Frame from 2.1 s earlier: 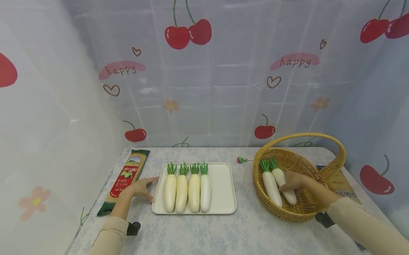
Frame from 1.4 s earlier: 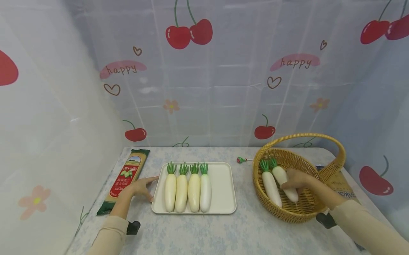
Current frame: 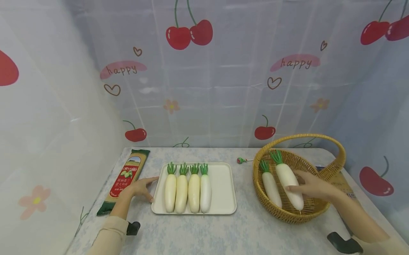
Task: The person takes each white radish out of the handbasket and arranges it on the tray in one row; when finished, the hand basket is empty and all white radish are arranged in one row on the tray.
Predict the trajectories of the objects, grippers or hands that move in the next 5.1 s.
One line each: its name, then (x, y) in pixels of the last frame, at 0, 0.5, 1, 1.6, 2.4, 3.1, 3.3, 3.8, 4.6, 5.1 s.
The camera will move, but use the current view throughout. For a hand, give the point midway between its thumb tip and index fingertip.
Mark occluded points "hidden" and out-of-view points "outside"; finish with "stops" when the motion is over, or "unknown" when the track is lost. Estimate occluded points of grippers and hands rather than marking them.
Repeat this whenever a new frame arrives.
white radish with green leaves: (288, 183) (290, 190) (288, 197) (281, 203) (262, 207) (247, 206) (244, 205) (234, 202) (226, 190) (225, 187)
right hand: (290, 181) (292, 189) (291, 194) (285, 200) (265, 203) (249, 202) (246, 202) (236, 200) (229, 188) (227, 185)

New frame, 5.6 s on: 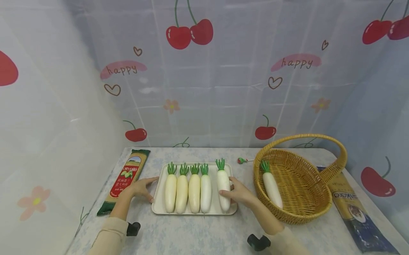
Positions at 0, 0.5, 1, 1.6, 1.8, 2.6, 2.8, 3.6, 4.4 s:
white radish with green leaves: (224, 187) (222, 186) (219, 186) (217, 186) stops

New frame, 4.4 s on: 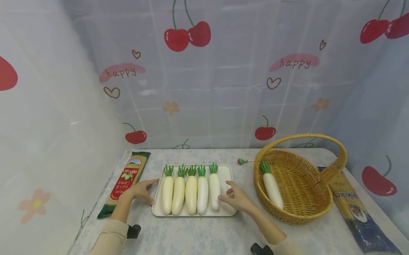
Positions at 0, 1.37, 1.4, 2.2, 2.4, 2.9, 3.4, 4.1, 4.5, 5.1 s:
right hand: (224, 189) (276, 173) (276, 173) (271, 179) (271, 179) (271, 180) (273, 181) (271, 186) (272, 185) (276, 174)

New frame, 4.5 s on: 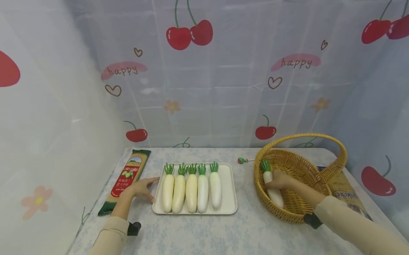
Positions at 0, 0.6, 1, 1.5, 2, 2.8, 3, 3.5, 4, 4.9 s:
white radish with green leaves: (272, 186) (278, 182) (282, 187) (285, 197) (282, 209) (258, 223) (254, 223) (240, 217) (232, 209) (227, 191)
right hand: (272, 185) (276, 174) (281, 178) (285, 187) (281, 197) (256, 211) (251, 212) (238, 207) (231, 199) (228, 183)

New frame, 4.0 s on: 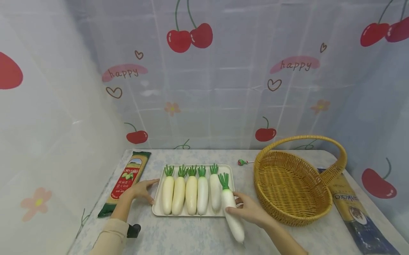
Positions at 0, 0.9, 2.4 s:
white radish with green leaves: (231, 210) (226, 193) (226, 192)
right hand: (230, 201) (227, 185) (228, 185)

